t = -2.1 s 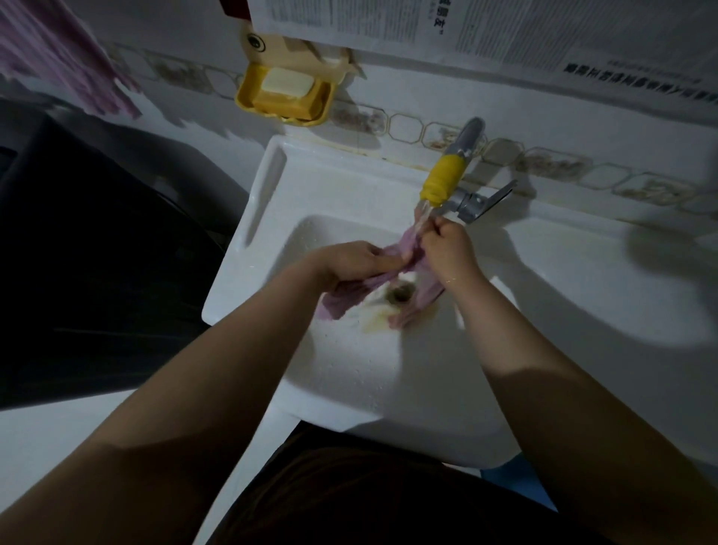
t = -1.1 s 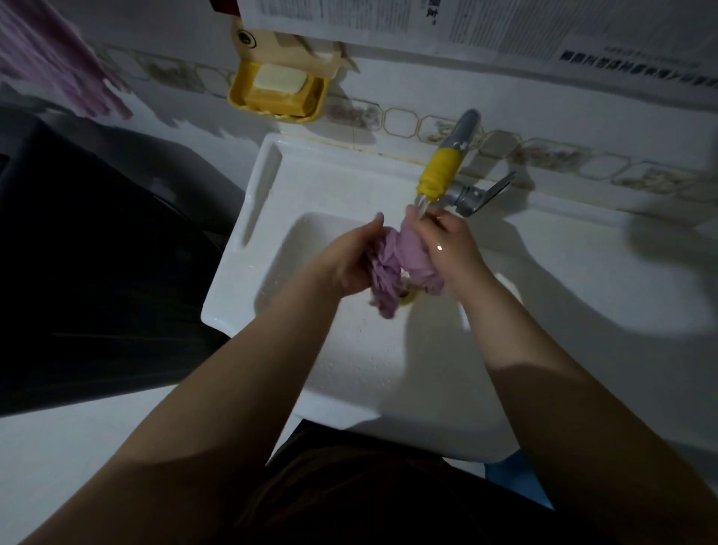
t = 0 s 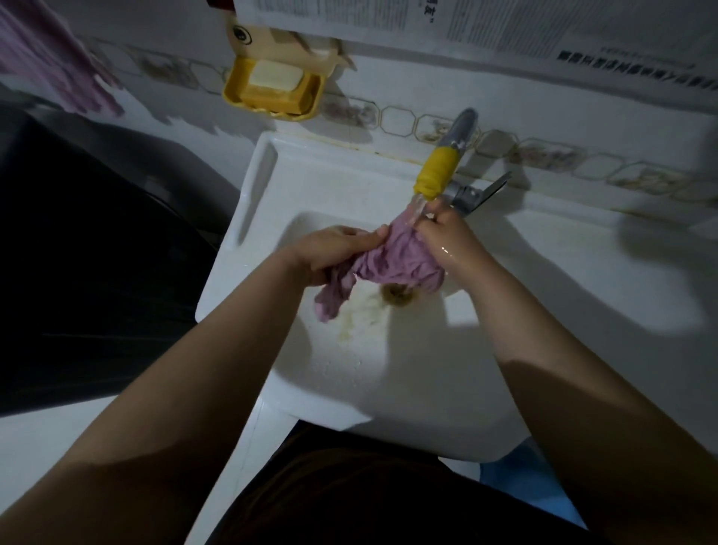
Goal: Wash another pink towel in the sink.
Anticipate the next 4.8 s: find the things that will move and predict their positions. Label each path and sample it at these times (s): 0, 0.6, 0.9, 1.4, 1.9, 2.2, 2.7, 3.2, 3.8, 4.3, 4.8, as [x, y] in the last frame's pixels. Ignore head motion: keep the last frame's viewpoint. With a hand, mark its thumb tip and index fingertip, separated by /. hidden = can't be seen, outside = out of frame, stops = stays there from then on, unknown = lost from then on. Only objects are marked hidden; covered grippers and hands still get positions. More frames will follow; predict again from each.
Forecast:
small wet pink towel: [390, 263] [385, 261] [403, 295] [394, 262] [384, 247] [381, 260] [380, 255] [402, 285] [378, 266] [376, 258] [381, 258]
left hand: [391, 231]/[385, 257] [369, 202]/[390, 225] [396, 208]/[407, 226] [399, 208]/[414, 234] [376, 186]/[383, 207] [365, 257]/[367, 257] [373, 231]/[393, 242] [397, 229]/[405, 251] [359, 234]/[378, 244] [373, 236]/[379, 236] [370, 223]/[387, 235]
right hand: [408, 206]/[403, 211] [389, 211]/[388, 243] [400, 192]/[390, 219] [404, 198]/[397, 232] [405, 286]/[405, 287] [408, 223]/[401, 226] [364, 223]/[378, 245] [407, 205]/[398, 234] [385, 236]/[384, 248] [392, 273]/[385, 272] [409, 240]/[390, 250]

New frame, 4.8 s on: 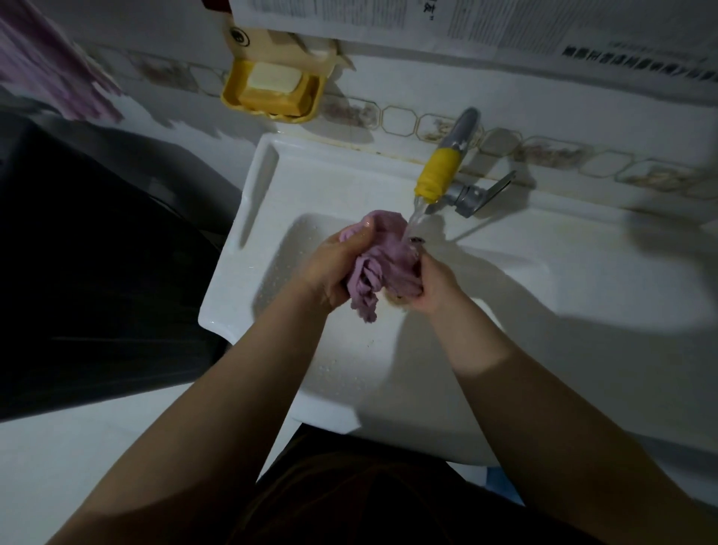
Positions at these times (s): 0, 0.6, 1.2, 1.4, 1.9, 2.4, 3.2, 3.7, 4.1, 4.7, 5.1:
small wet pink towel: [384, 261] [400, 277] [398, 271] [385, 269] [394, 260] [364, 242] [378, 264] [375, 262] [384, 266] [392, 305] [399, 271]
left hand: [371, 226]/[389, 237] [394, 224]/[400, 237] [390, 221]/[412, 239] [382, 219]/[403, 235] [391, 221]/[407, 244] [357, 217]/[372, 221] [372, 230]/[384, 225] [344, 220]/[360, 229] [357, 223]/[382, 233] [403, 237]/[405, 275] [380, 240]/[419, 262]
right hand: [412, 242]/[393, 252] [398, 211]/[393, 237] [396, 192]/[400, 221] [381, 199]/[390, 237] [404, 192]/[401, 219] [406, 241]/[409, 241] [405, 245]/[391, 251] [365, 196]/[352, 235] [360, 236]/[377, 241] [384, 201]/[382, 231] [420, 214]/[410, 219]

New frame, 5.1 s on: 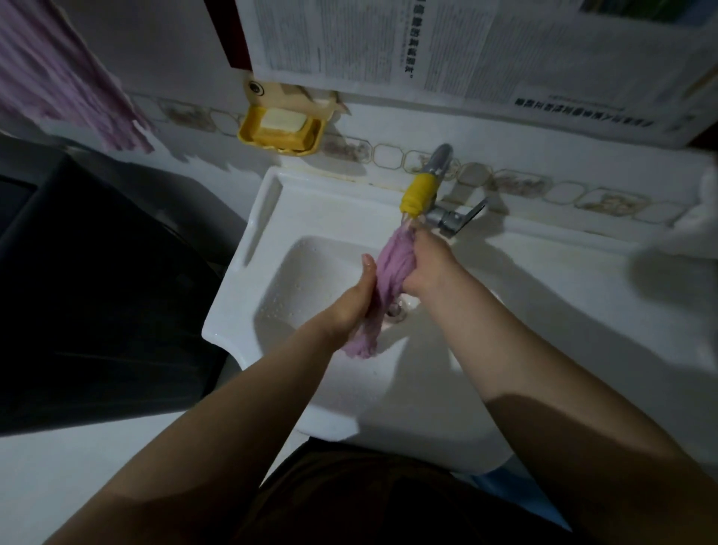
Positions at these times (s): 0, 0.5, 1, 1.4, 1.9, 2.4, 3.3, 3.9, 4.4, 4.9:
small wet pink towel: [388, 281] [421, 277] [418, 299] [395, 288] [381, 285] [368, 253] [384, 255] [387, 250] [396, 232] [411, 249]
left hand: [371, 252]/[406, 274] [370, 300]/[367, 290] [434, 276]/[436, 264] [385, 231]/[384, 227] [340, 232]/[362, 221] unknown
right hand: [405, 232]/[397, 235] [475, 234]/[469, 247] [375, 335]/[387, 293] [390, 336]/[388, 311] [416, 329]/[395, 318] [346, 264]/[368, 237] [403, 239]/[408, 234] [413, 266]/[418, 264] [371, 224]/[381, 225] [425, 209]/[411, 222]

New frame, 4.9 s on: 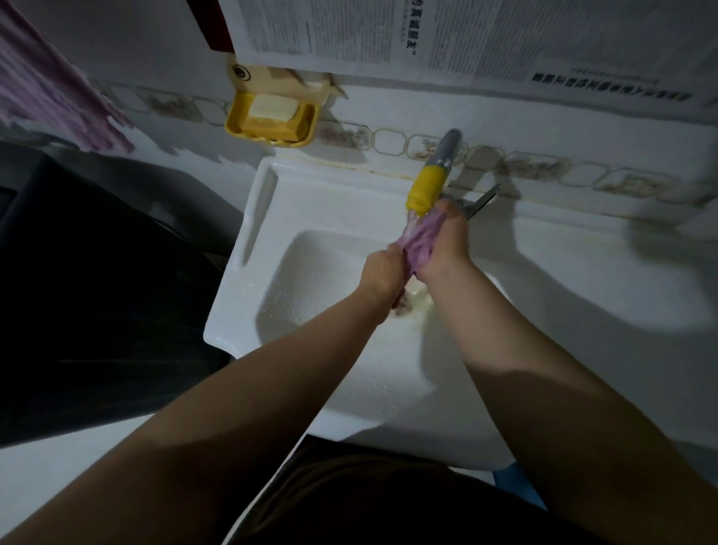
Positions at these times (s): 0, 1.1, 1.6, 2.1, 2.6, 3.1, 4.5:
small wet pink towel: [418, 244] [385, 280] [347, 282] [365, 324] [354, 294] [331, 309] [377, 333]
left hand: [391, 248]/[407, 272] [398, 256]/[431, 247] [267, 226]/[304, 206] [364, 373]/[383, 352] [363, 306]/[385, 320] [346, 306]/[363, 308] [410, 309]/[414, 345]
right hand: [432, 199]/[417, 214] [332, 309]/[353, 283] [374, 325]/[386, 307] [327, 327]/[338, 314] [362, 233]/[378, 225] [396, 297]/[374, 242] [388, 315]/[390, 270]

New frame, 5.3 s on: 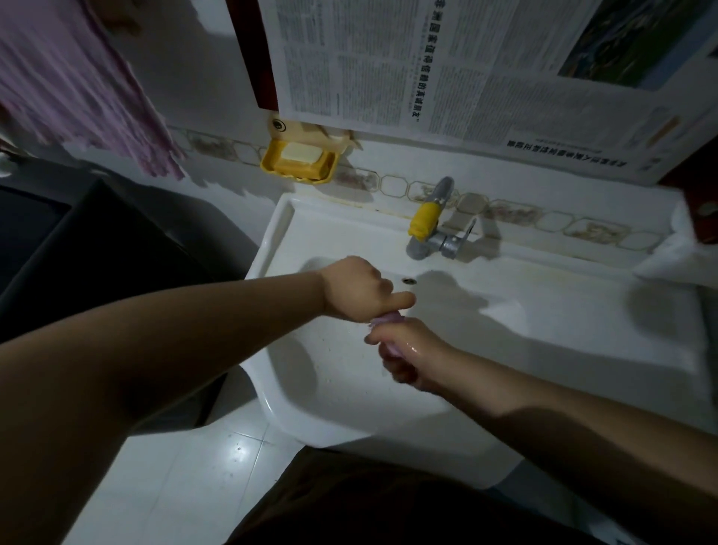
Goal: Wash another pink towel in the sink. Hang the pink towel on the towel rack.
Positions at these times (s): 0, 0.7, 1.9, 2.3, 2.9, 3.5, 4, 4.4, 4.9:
small wet pink towel: [389, 331] [385, 285] hidden hidden [404, 329] [238, 229] [37, 179] outside outside
left hand: [397, 308]/[400, 290] [361, 278]/[369, 302] [434, 287]/[393, 300] unknown
right hand: [369, 340]/[366, 335] [402, 330]/[419, 271] [393, 329]/[401, 331] [393, 319]/[431, 314] [370, 321]/[395, 318] [241, 232]/[252, 220] [47, 134]/[36, 161] outside outside

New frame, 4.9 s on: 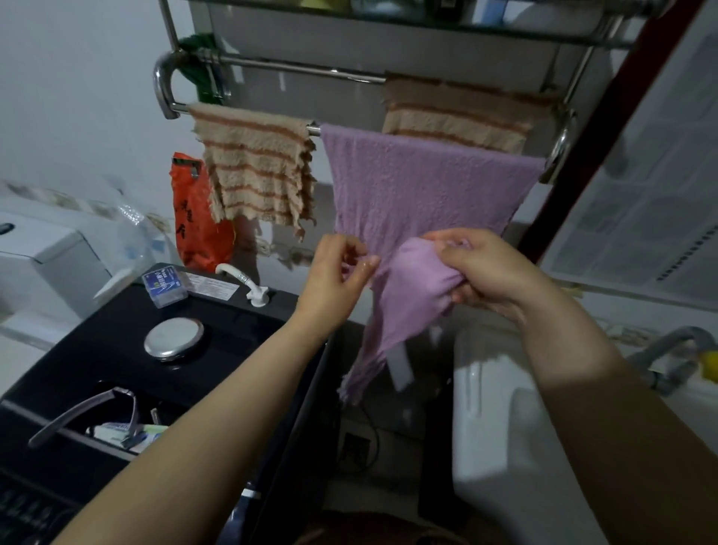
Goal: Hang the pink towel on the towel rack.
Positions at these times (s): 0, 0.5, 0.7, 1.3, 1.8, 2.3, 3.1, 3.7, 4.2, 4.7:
small wet pink towel: [404, 298] [404, 307] [410, 309] [387, 333] [362, 311] [324, 176] [269, 86] [302, 84] [323, 80] [326, 86]
left hand: [377, 260]/[369, 254] [340, 223]/[347, 220] [378, 263]/[382, 253] [335, 326]/[322, 336] [375, 220]/[385, 192] [350, 60]/outside [240, 22]/outside [286, 70]/[287, 55] [308, 82]/[304, 68] [311, 77]/[318, 86]
right hand: [429, 247]/[414, 244] [447, 280]/[462, 261] [467, 236]/[483, 198] [442, 333]/[426, 336] [381, 172]/[398, 153] [317, 261]/[323, 266] [307, 56]/[325, 107] [342, 75]/[344, 65] [344, 74]/[344, 61] [325, 99]/[334, 48]

